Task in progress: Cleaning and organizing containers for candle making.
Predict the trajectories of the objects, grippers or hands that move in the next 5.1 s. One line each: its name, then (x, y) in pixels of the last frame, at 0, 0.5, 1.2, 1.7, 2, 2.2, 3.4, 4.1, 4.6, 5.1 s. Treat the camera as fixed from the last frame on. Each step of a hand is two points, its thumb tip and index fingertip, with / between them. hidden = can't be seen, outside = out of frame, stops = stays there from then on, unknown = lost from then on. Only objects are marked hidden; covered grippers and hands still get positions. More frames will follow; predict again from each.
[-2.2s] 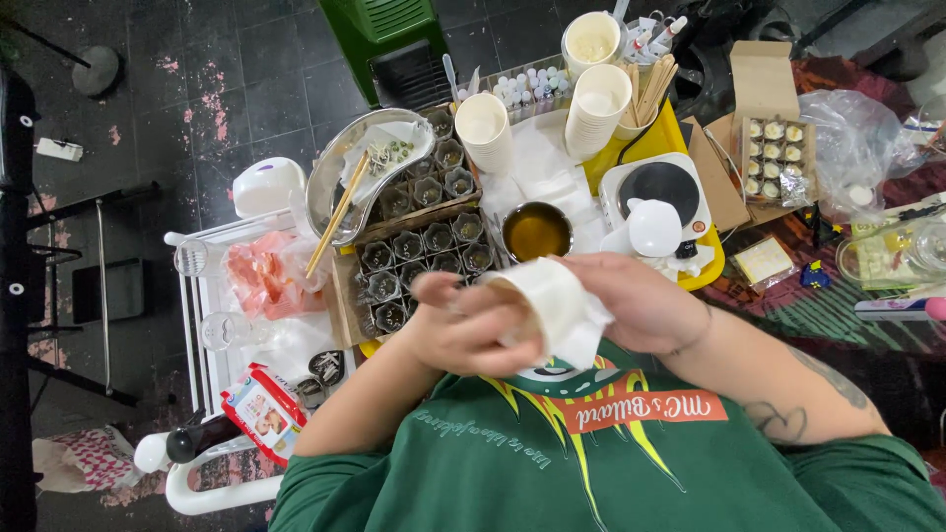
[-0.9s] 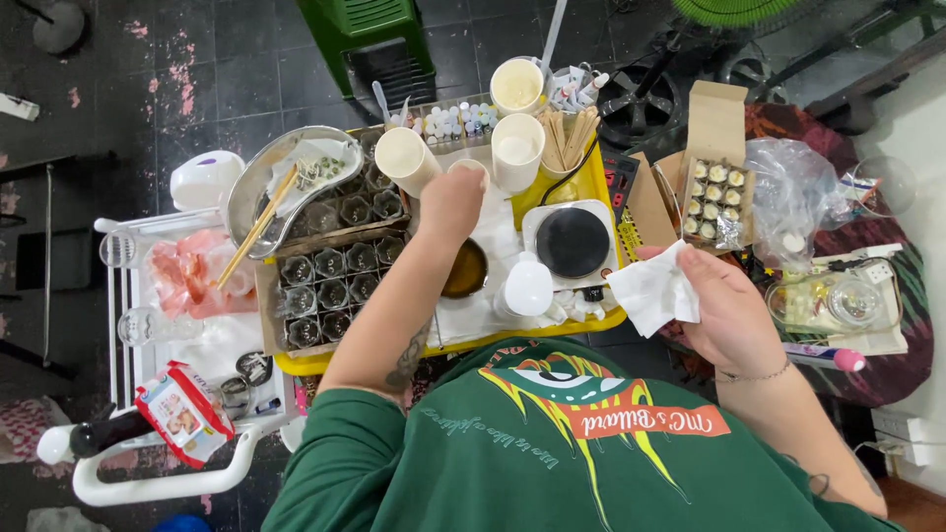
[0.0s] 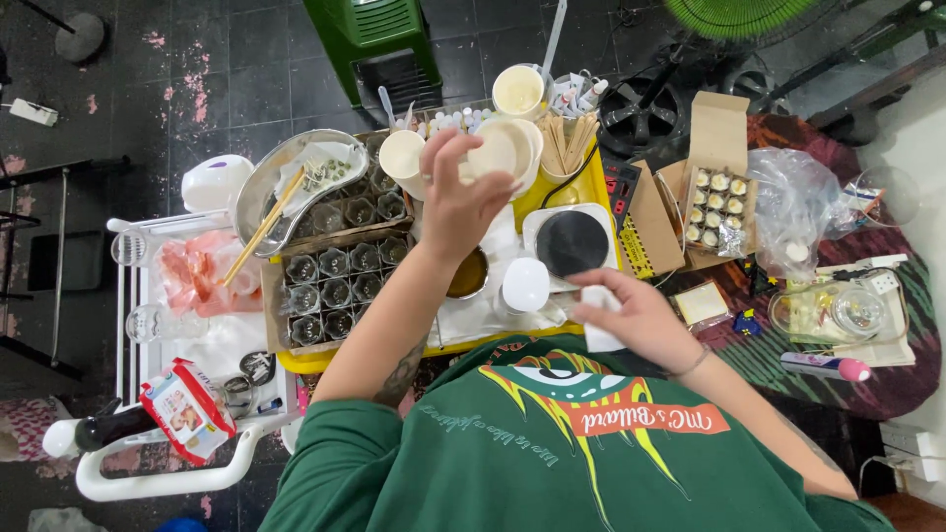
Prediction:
white paper cup: (495, 155) (511, 209) (482, 215) (490, 282) (466, 284) (463, 291) (447, 279) (461, 290) (499, 358) (473, 283)
white tissue wipe: (600, 318) (585, 306) (563, 290) (599, 266) (522, 272) (515, 308) hidden (505, 315) (536, 302) (470, 337)
left hand: (515, 188)/(504, 182) (512, 242)/(516, 209) (492, 244)/(471, 185) (495, 316)/(489, 244) (468, 310)/(468, 248) (471, 347)/(455, 283) (397, 283)/(442, 229) (449, 296)/(473, 260) (482, 368)/(476, 334) (477, 310)/(488, 289)
right hand: (583, 301)/(576, 291) (497, 305)/(516, 243) (541, 333)/(553, 235) (588, 252)/(594, 249) (508, 321)/(468, 298) (500, 329)/(473, 302) (496, 307)/(458, 307) (481, 330)/(481, 301) (524, 314)/(521, 307) (479, 326)/(457, 302)

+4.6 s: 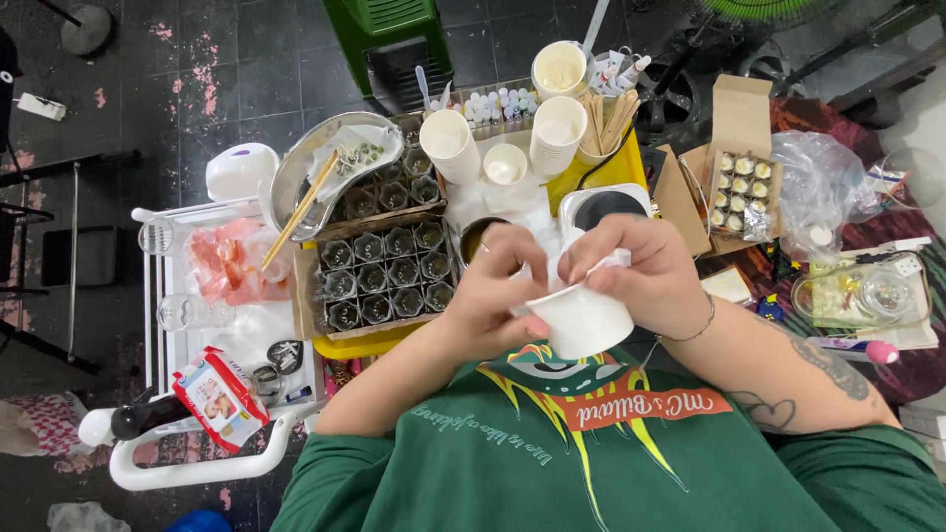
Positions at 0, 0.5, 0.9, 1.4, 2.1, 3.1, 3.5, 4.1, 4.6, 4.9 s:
white paper cup: (581, 319) (556, 247) (604, 297) (529, 173) (532, 151) (528, 157) stops
white paper cup: (560, 123) (560, 123) (560, 123) (560, 123) (560, 123) (545, 173) (575, 188) (540, 185) (553, 249) (536, 260)
white tissue wipe: (606, 266) (544, 301) (579, 242) (665, 280) (701, 278) hidden hidden (646, 269) (608, 263) (580, 259)
left hand: (553, 334)/(543, 302) (537, 280)/(549, 258) (557, 297)/(583, 322) (519, 219)/(527, 211) (540, 175)/(519, 165) (544, 205)/(547, 198) (558, 216)/(565, 187) (546, 220)/(512, 152) (552, 250)/(565, 203) (547, 310)/(533, 245)
right hand: (596, 278)/(588, 273) (552, 291)/(530, 266) (598, 233)/(557, 250) (675, 266)/(639, 249) (719, 264)/(696, 252) (553, 295)/(582, 213) (546, 286)/(565, 240) (641, 280)/(631, 230) (577, 269)/(561, 267) (571, 301)/(545, 290)

